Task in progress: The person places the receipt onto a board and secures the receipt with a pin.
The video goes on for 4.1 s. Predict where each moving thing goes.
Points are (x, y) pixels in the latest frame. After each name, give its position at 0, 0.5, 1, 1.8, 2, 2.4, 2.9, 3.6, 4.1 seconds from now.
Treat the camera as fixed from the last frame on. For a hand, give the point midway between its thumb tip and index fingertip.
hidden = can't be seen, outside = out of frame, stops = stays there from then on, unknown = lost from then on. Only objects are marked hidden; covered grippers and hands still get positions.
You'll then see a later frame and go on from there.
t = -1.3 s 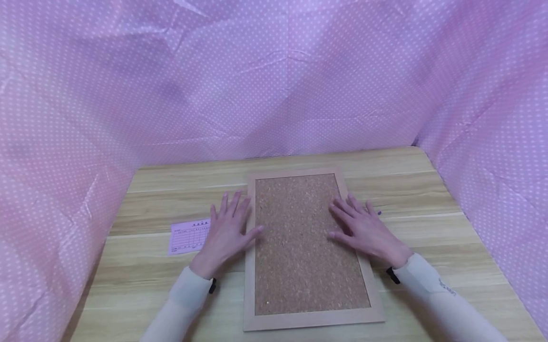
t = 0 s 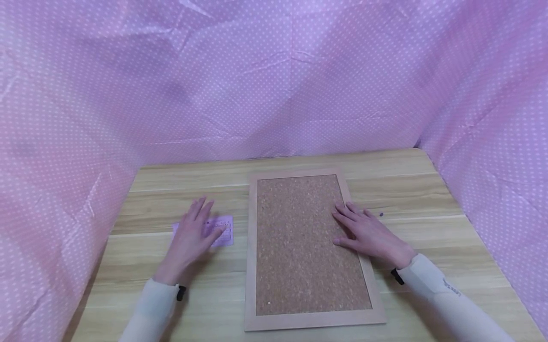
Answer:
pink paper receipt: (202, 235) (202, 235) (202, 235) (202, 235) (202, 235) (202, 234) (201, 235) (199, 227) (204, 223)
left hand: (213, 217) (190, 216) (174, 216) (170, 225) (172, 228) (172, 232) (170, 235) (168, 227) (170, 223)

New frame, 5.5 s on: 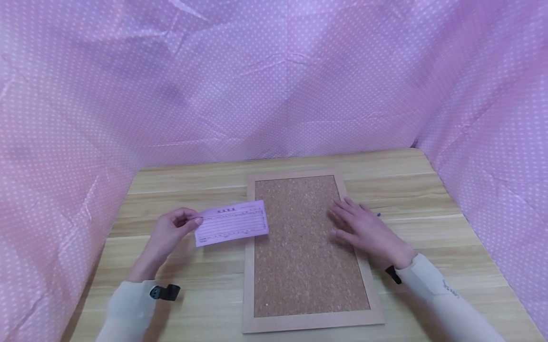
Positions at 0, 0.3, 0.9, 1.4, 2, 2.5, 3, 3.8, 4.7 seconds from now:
pink paper receipt: (231, 222) (238, 222) (246, 222) (251, 224) (261, 226) (271, 225) (280, 224) (289, 215) (296, 211)
left hand: (196, 220) (202, 220) (211, 220) (217, 220) (226, 222) (236, 224) (244, 220) (253, 209) (260, 208)
right hand: (330, 221) (324, 218) (309, 218) (295, 224) (291, 224) (297, 220) (306, 216) (316, 210) (323, 205)

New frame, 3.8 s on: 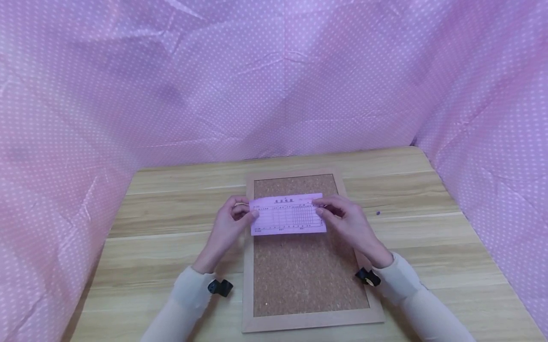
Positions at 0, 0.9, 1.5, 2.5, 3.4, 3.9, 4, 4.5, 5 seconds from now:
pink paper receipt: (288, 215) (295, 211) (296, 210) (296, 216) (298, 218) stops
left hand: (252, 209) (259, 208) (265, 215) (266, 214) (271, 216) (272, 220) stops
right hand: (315, 209) (321, 205) (322, 205) (321, 210) (321, 212) (322, 215) stops

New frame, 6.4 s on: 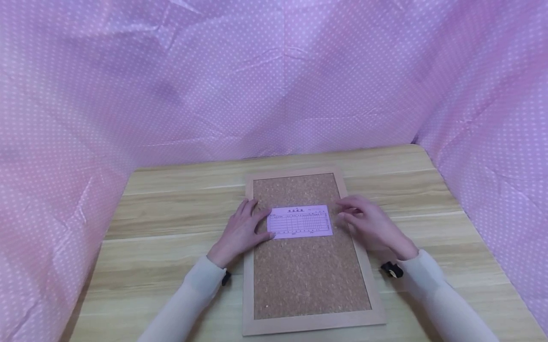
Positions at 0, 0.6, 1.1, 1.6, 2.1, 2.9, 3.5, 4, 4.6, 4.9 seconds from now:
small blue push pin: (379, 213) (379, 213) (379, 213) (379, 213) (379, 212) (378, 212) (375, 212) (369, 210) (359, 208) (351, 207)
right hand: (338, 211) (370, 205) (383, 206) (381, 211) (379, 213) (380, 214) (379, 212) (372, 211) (360, 208) (353, 207)

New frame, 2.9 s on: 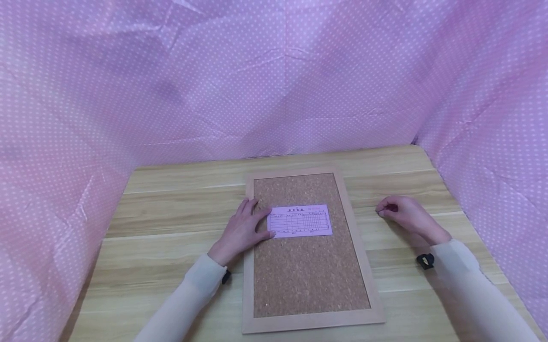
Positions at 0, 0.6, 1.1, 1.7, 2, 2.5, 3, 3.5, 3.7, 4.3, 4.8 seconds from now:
small blue push pin: (378, 212) (375, 211) (369, 209) (359, 207) (351, 206) (339, 207) (328, 206) (320, 205) (318, 205) (310, 206) (304, 206)
right hand: (379, 214) (378, 211) (371, 211) (360, 207) (353, 207) (341, 208) (330, 207) (321, 207) (318, 206) (311, 206) (304, 207)

